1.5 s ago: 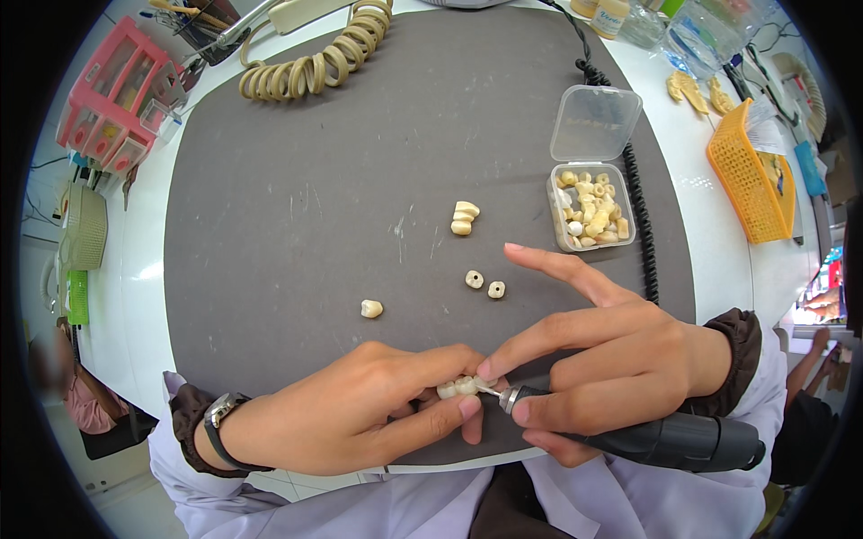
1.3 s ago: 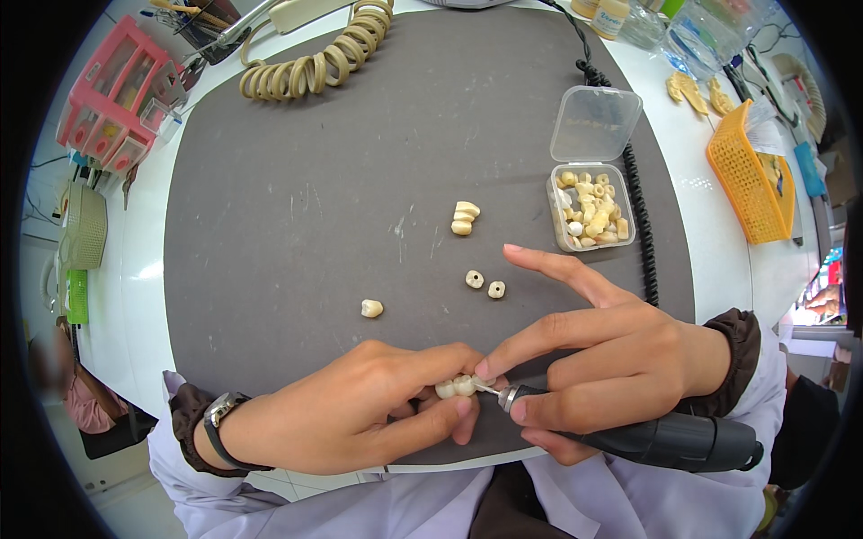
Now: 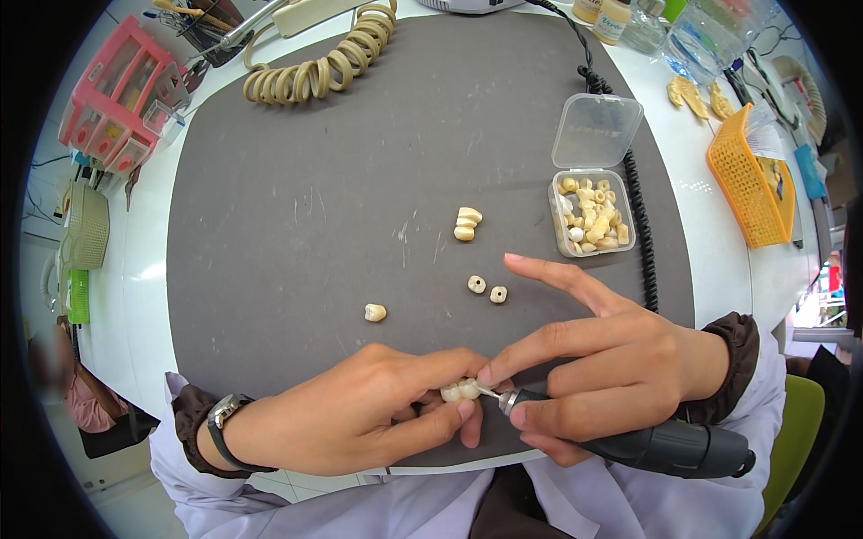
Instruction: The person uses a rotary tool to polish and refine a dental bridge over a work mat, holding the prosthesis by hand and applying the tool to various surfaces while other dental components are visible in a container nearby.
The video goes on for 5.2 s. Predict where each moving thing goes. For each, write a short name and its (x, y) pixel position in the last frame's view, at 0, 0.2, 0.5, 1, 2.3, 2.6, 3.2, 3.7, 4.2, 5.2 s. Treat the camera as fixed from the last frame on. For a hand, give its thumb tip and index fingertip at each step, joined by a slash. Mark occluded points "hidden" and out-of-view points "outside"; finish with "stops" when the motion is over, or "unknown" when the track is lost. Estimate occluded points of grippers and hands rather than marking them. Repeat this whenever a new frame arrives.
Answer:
black rotary tool: (634, 439) (636, 440) (629, 441) (638, 439) (643, 432) (638, 435) (637, 437) (638, 439) (640, 438) (650, 390)
right hand: (525, 428)/(540, 421) (524, 429)/(542, 420) (521, 432)/(545, 419) (527, 425)/(546, 420) (537, 414)/(551, 420) (533, 413)/(549, 418) (526, 429)/(555, 415) (526, 440)/(549, 416) (526, 428)/(551, 417) (548, 382)/(545, 351)

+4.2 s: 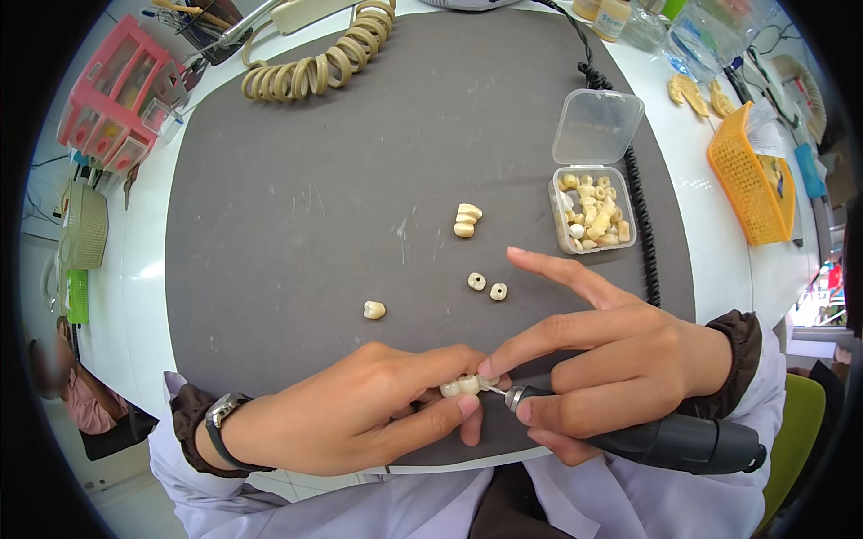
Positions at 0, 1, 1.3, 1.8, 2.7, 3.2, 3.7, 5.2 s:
black rotary tool: (642, 437) (653, 388) (649, 398) (650, 428) (638, 442) (636, 442) (637, 443) hidden
left hand: (471, 406)/(479, 405) (471, 407)/(490, 387) (475, 425)/(469, 411) (485, 419)/(473, 408) (483, 419)/(471, 412) stops
right hand: (527, 427)/(552, 416) (549, 381)/(546, 348) (548, 378)/(548, 363) (553, 414)/(554, 417) (534, 432)/(555, 421) (535, 418)/(558, 420) (531, 423)/(553, 423) unknown

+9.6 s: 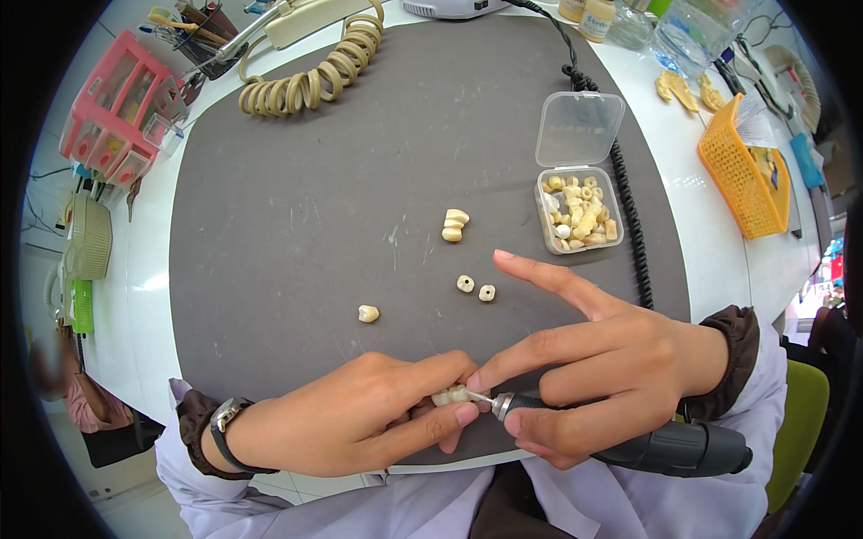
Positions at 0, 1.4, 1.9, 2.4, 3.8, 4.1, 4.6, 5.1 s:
black rotary tool: (628, 439) (595, 449) (634, 439) hidden (639, 440) (637, 441) (639, 438) (635, 433)
right hand: (523, 427)/(539, 423) (514, 419)/(521, 424) (523, 437)/(542, 420) unknown

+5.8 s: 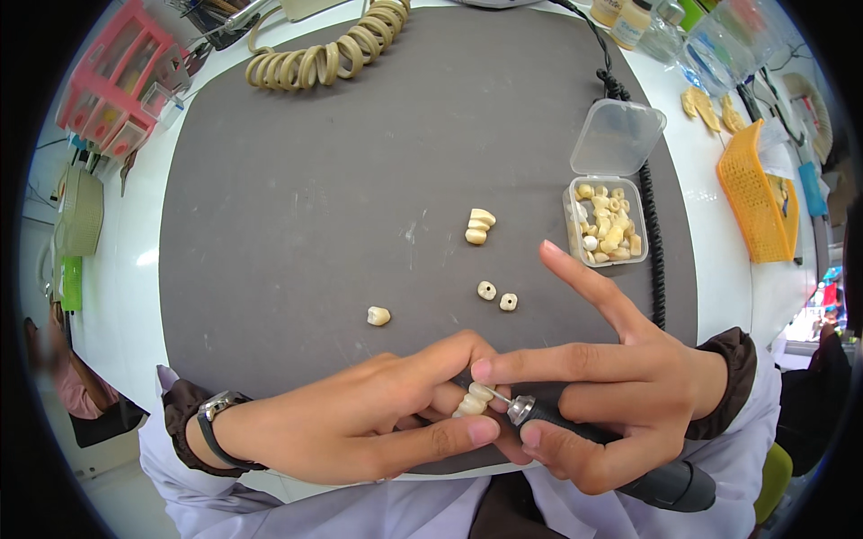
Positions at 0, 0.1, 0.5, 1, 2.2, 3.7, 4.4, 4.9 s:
ivory dental bridge: (473, 400) (478, 396) (484, 397) (488, 397) (492, 397) (488, 408) (490, 407) (495, 404)
black rotary tool: (614, 459) (612, 457) (615, 459) (606, 464) (589, 465) (595, 467) (600, 462) (602, 464)
left hand: (496, 421)/(483, 405) (494, 420)/(481, 404) (502, 423)/(493, 406) (502, 425)/(498, 406) (498, 429)/(515, 407) (499, 444)/(506, 425) (497, 445)/(514, 418) (502, 446)/(514, 419)
right hand: (555, 417)/(558, 450) (556, 413)/(562, 450) (548, 424)/(556, 444) (550, 429)/(555, 444) (535, 457)/(531, 448) (541, 453)/(537, 455) (543, 445)/(540, 442) (543, 455)/(535, 455)

